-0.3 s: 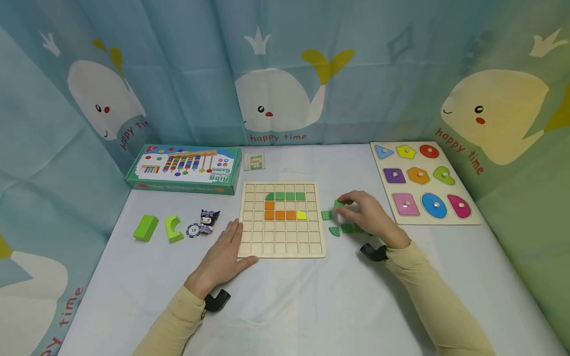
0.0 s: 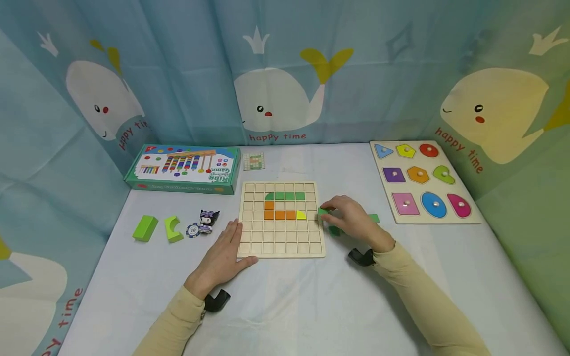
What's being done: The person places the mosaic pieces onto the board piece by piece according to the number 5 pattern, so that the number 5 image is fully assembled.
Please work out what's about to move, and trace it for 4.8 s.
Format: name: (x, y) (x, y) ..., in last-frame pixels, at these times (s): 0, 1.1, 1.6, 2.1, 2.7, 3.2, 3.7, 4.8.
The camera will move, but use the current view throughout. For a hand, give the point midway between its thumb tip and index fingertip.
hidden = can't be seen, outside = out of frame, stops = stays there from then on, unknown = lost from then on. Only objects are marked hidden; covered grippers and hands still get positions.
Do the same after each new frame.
green square tile: (322, 212) (301, 225) stops
green square tile: (374, 218) (374, 218) (374, 218) (374, 218) (372, 217) (360, 208) (326, 221) (302, 235)
right hand: (331, 213) (312, 229) (335, 216) (385, 216) (385, 220) (371, 211) (337, 223) (315, 240)

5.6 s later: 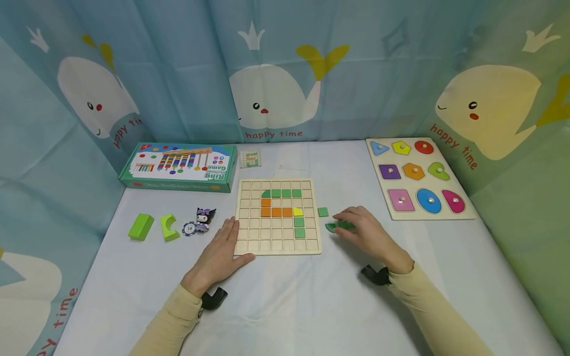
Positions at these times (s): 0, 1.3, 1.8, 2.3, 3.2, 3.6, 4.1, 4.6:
green quarter-circle tile: hidden (367, 223) (328, 226) (302, 241) stops
right hand: (345, 226) (379, 226) (339, 229) (313, 243) (312, 243) (337, 230) (366, 223) (364, 220)

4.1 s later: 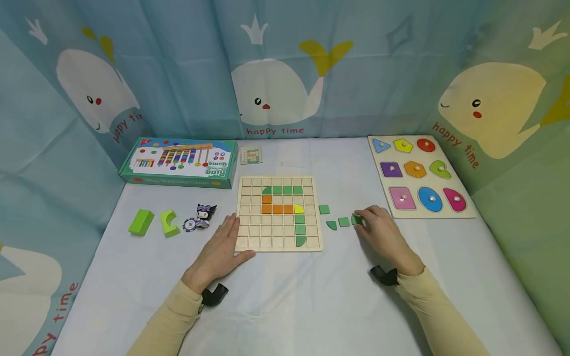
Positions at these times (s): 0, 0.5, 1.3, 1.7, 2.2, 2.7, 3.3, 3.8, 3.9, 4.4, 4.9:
green square tile: (357, 220) (353, 217) (294, 235) (289, 241) stops
green square tile: (344, 222) (344, 222) (344, 222) (344, 222) (344, 222) (344, 222) (343, 221) (308, 227) (298, 231) (279, 238) (277, 240)
right hand: (367, 221) (365, 218) (306, 238) (300, 244) (303, 242) (345, 221) (354, 223) (318, 229) (310, 233) (290, 240) (288, 245)

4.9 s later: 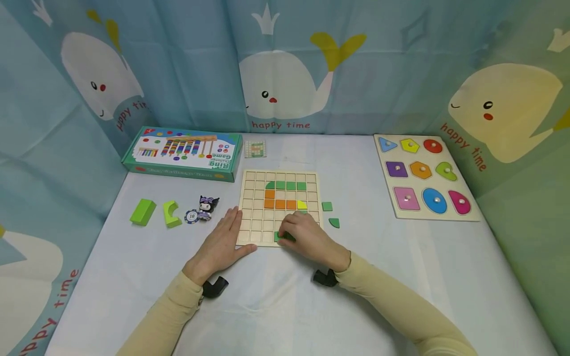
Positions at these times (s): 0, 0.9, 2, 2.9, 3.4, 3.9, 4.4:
green quarter-circle tile: (335, 222) hidden (330, 210) (267, 234) stops
right hand: (291, 241) (337, 218) (340, 214) (279, 238) (280, 237) (335, 205) (339, 201)

